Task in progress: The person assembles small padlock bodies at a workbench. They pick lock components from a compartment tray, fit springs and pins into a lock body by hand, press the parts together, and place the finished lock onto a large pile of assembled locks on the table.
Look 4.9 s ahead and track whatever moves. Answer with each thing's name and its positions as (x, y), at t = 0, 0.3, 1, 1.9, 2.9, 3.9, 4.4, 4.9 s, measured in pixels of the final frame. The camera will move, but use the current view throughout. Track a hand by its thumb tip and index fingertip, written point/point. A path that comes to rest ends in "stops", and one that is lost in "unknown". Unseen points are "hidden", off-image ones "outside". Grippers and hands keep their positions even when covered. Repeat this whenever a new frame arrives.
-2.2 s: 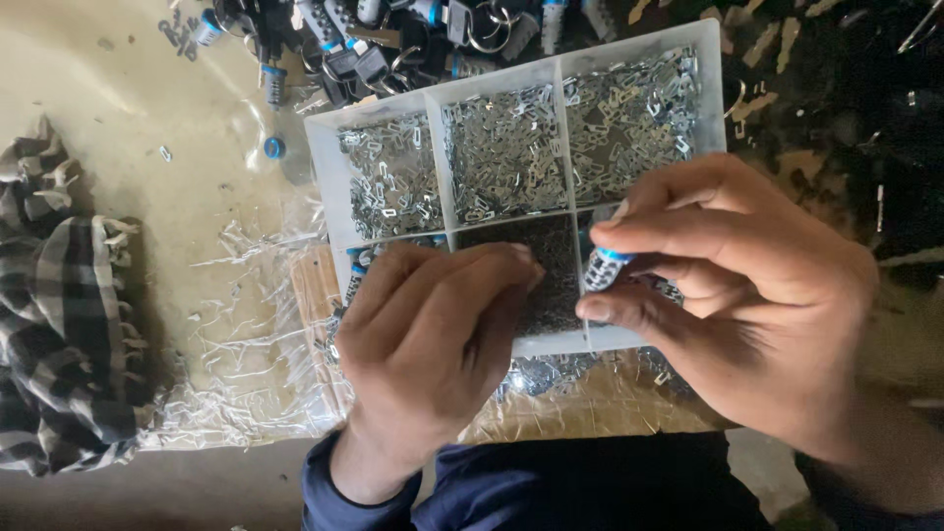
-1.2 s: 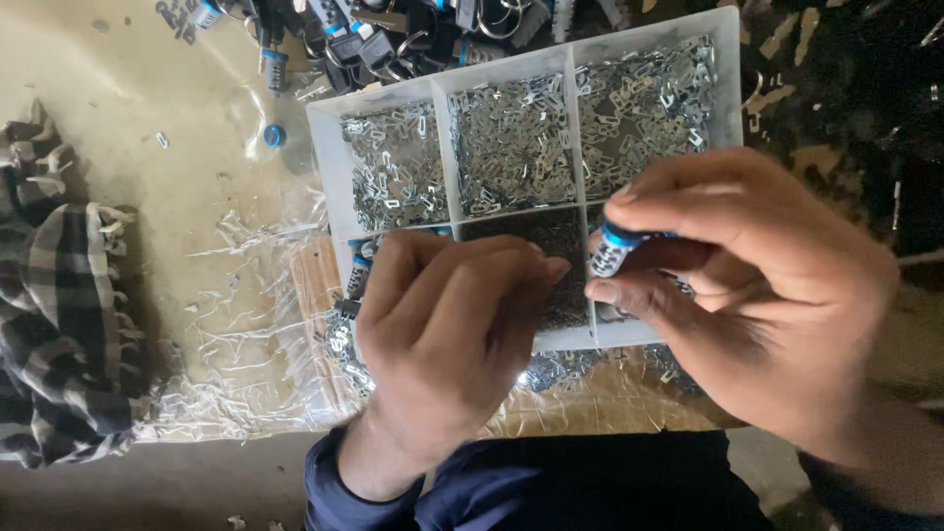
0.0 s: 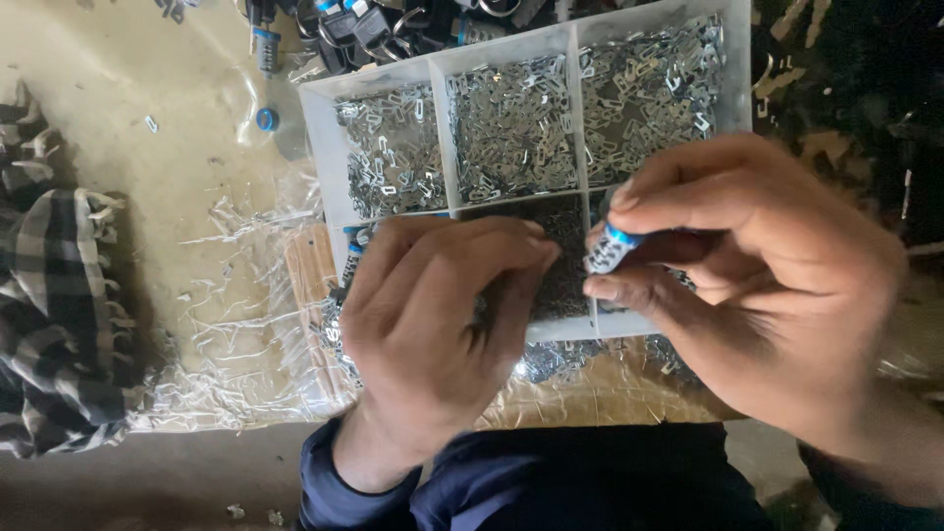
grey lock cylinder with blue cap: (611, 249) (611, 242) (594, 271) (713, 530) (842, 368) outside (666, 519) (614, 486)
black-headed keys on a ring: hidden hidden hidden hidden (759, 403) (776, 390) stops
left hand: (556, 265)/(535, 245) (555, 261)/(546, 239) (559, 285)/(500, 249) outside (683, 435)/(711, 419) (617, 432)/(628, 390) (575, 453)/(595, 435) (580, 508)/(586, 507)
right hand: (610, 272)/(626, 218) (615, 265)/(633, 205) (609, 286)/(609, 239) outside/(725, 529) (834, 412)/(922, 382) outside/(742, 523) outside/(677, 500) (619, 519)/(619, 471)

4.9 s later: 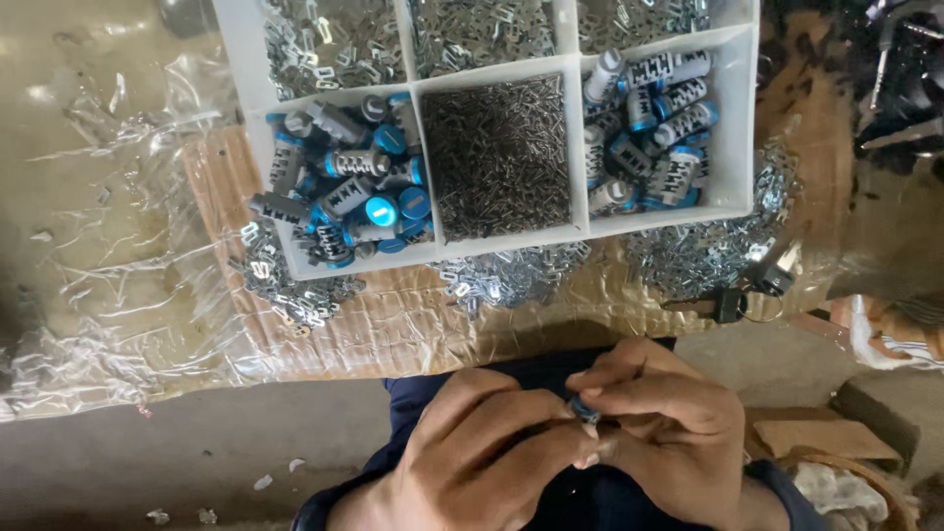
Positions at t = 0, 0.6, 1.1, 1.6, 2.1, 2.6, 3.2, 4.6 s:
grey lock cylinder with blue cap: (584, 413) (495, 434) (530, 438) (585, 418) (582, 424) (597, 424) (553, 413) (605, 429)
left hand: (558, 434)/(568, 429) (458, 467)/(458, 465) (426, 371)/(384, 316) (559, 419)/(550, 410) (546, 403)/(544, 380) (515, 378)/(542, 330) (529, 445)/(534, 443) (520, 406)/(531, 395)
right hand: (589, 445)/(589, 397) (513, 464)/(493, 430) (539, 462)/(529, 407) (590, 444)/(589, 387) (585, 459)/(585, 408) (605, 458)/(611, 398) (571, 437)/(560, 386) (606, 459)/(609, 397)

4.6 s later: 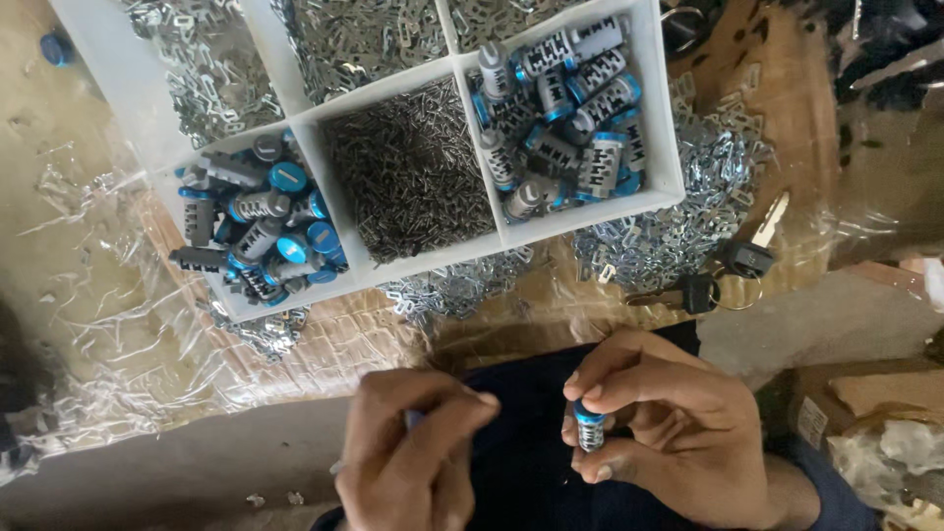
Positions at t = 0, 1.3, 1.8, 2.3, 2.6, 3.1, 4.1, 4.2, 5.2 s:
grey lock cylinder with blue cap: (588, 428) (590, 401) (557, 335) (578, 330) (579, 334) (555, 355) (564, 411) (552, 456) (574, 447)
left hand: (498, 410)/(499, 401) (499, 373)/(512, 345) (471, 319)/(476, 302) (513, 336)/(502, 331) (528, 353)/(526, 338) (495, 370)/(482, 368) (533, 455)/(552, 447) (538, 475)/(533, 446) (562, 474)/(556, 459)
right hand: (593, 458)/(589, 394) (609, 412)/(597, 365) (583, 342)/(558, 310) (585, 340)/(577, 307) (591, 342)/(586, 305) (577, 359)/(560, 329) (581, 437)/(564, 396) (572, 457)/(549, 431) (589, 467)/(567, 426)

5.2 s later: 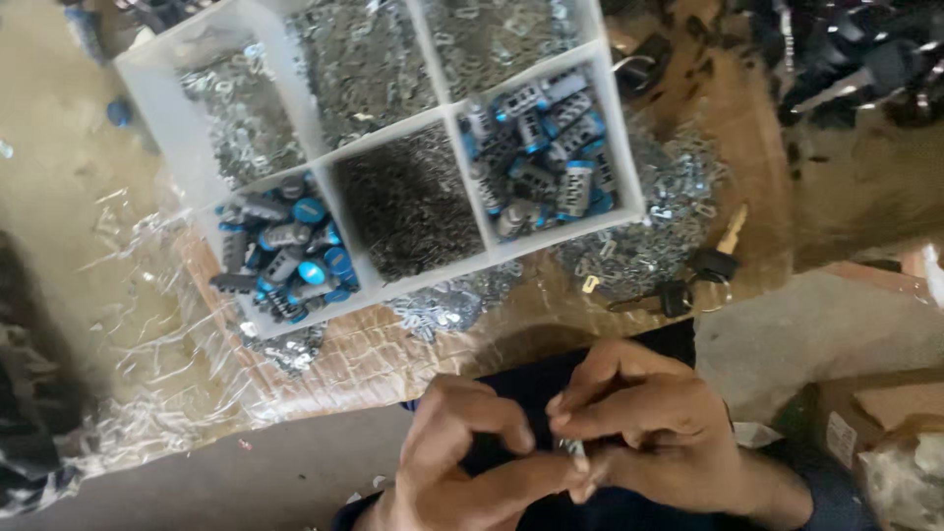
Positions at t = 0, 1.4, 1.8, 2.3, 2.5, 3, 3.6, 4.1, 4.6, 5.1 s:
black-headed keys on a ring: (696, 282) (526, 459) hidden hidden hidden hidden hidden hidden hidden hidden
grey lock cylinder with blue cap: hidden hidden hidden (565, 111) (451, 66) (481, 205) (476, 212) (474, 208) (459, 256) (483, 159)
left hand: (562, 477)/(555, 460) (536, 483)/(527, 473) (367, 263)/(345, 233) (435, 214)/(414, 214) (425, 210)/(414, 181) (438, 211)/(419, 200) (449, 209)/(421, 207) (443, 212)/(427, 191) (454, 274)/(428, 251) (441, 215)/(414, 199)
right hand: (589, 470)/(566, 431) (577, 448)/(556, 404) (609, 252)/(576, 236) (581, 110)/(522, 69) (490, 66)/outside (494, 240)/(480, 162) (480, 243)/(461, 172) (487, 242)/(467, 160) (476, 268)/(456, 202) (499, 205)/(478, 109)

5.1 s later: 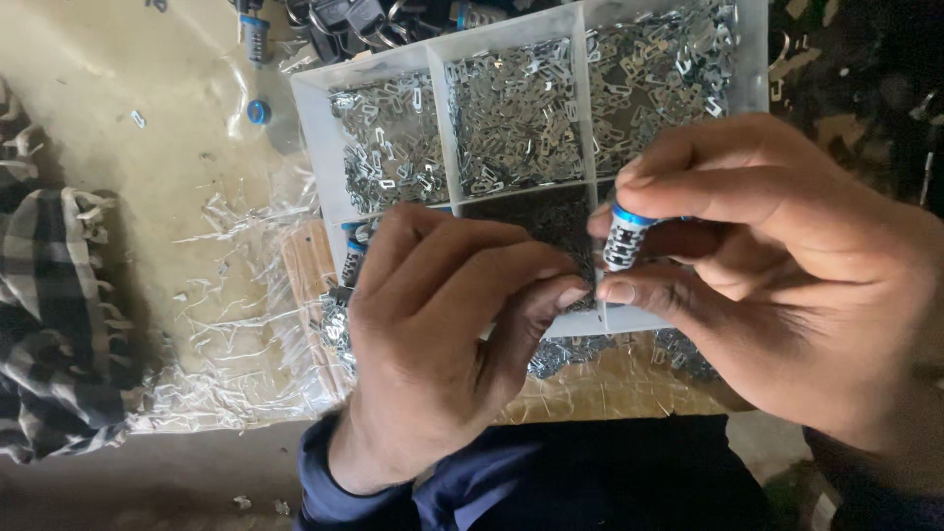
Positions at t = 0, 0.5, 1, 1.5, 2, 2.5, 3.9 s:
grey lock cylinder with blue cap: (624, 239) (613, 278) (600, 288) (605, 293) (616, 277) (605, 286) (744, 437)
left hand: (574, 284)/(556, 267) (569, 301)/(556, 284) (566, 304)/(545, 286) (561, 302)/(525, 305) (565, 300)/(549, 288) (574, 307)/(537, 287) outside
right hand: (625, 282)/(636, 196) (620, 320)/(631, 250) (599, 326)/(615, 266) (600, 333)/(619, 266) (618, 315)/(639, 241) (604, 319)/(607, 254) (732, 435)/(749, 402)

